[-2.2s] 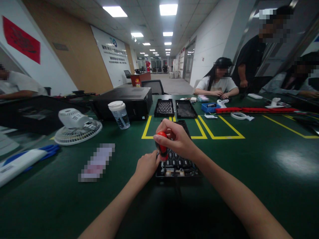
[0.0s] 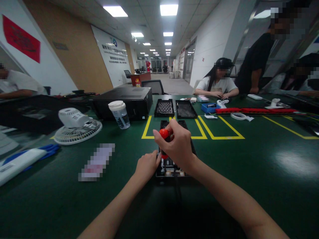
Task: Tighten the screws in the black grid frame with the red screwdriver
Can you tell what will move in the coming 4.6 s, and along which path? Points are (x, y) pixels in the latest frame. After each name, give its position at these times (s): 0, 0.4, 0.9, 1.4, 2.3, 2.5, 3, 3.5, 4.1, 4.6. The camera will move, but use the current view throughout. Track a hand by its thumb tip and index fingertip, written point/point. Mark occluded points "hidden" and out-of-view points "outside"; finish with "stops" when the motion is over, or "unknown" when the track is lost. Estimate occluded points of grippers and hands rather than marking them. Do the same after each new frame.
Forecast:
right hand: (156, 132)/(167, 136) (156, 132)/(157, 137) (154, 133)/(154, 132) (164, 126)/(157, 137) (166, 127)/(160, 134) (165, 128)/(160, 134) (163, 130)/(163, 133) (162, 133)/(163, 135) (154, 137)/(161, 137) (154, 135)/(161, 135)

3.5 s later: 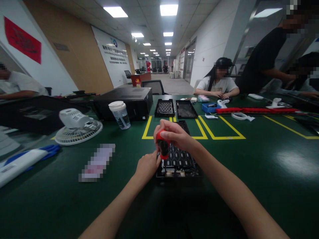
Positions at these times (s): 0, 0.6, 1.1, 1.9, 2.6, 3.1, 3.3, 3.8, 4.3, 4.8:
right hand: (162, 134)/(164, 135) (154, 137)/(161, 138) (154, 135)/(161, 136) (155, 133)/(165, 135) (156, 130)/(168, 135) (156, 130)/(170, 137) (157, 130)/(170, 138) (156, 131)/(165, 134) (154, 133)/(145, 133) (158, 129)/(158, 132)

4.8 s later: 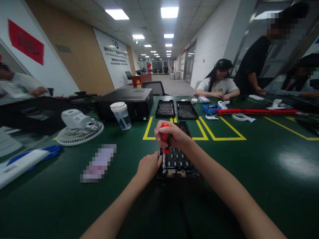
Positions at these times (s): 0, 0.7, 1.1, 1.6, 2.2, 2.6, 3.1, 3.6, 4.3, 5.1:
right hand: (160, 130)/(160, 133) (167, 125)/(165, 135) (168, 126)/(162, 135) (169, 127)/(160, 136) (167, 130)/(163, 134) (165, 132)/(165, 135) (162, 136)/(164, 136) (160, 136)/(165, 136) (157, 136)/(166, 136) (154, 134)/(168, 137)

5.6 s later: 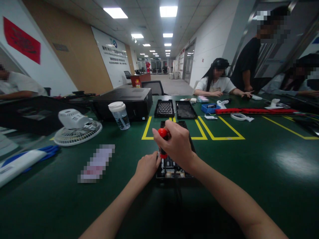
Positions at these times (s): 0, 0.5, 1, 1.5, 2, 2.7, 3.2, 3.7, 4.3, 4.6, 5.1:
right hand: (155, 130)/(165, 136) (156, 130)/(165, 135) (156, 130)/(160, 130) (158, 124)/(153, 137) (166, 125)/(160, 133) (166, 128)/(157, 132) (166, 129)/(158, 132) (166, 131)/(158, 133) (164, 135)/(160, 132) (163, 136)/(162, 131) (160, 139)/(162, 133)

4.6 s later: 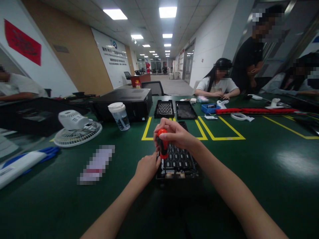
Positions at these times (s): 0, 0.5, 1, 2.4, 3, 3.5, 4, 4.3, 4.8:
right hand: (162, 137)/(161, 132) (159, 140)/(161, 134) (157, 140)/(162, 136) (153, 133)/(165, 134) (153, 131)/(164, 134) (155, 129)/(163, 133) (157, 130)/(164, 133) (158, 133)/(162, 132) (151, 138)/(149, 138)

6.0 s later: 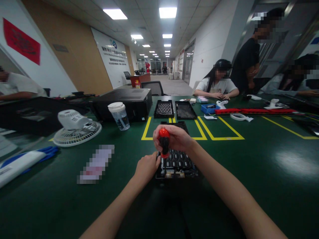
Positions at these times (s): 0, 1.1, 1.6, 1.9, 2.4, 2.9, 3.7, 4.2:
right hand: (166, 127)/(157, 137) (167, 131)/(162, 133) (166, 132)/(166, 133) (165, 133)/(167, 133) (161, 135)/(167, 134) (157, 139)/(167, 134) (158, 130)/(169, 131) (158, 128)/(170, 132)

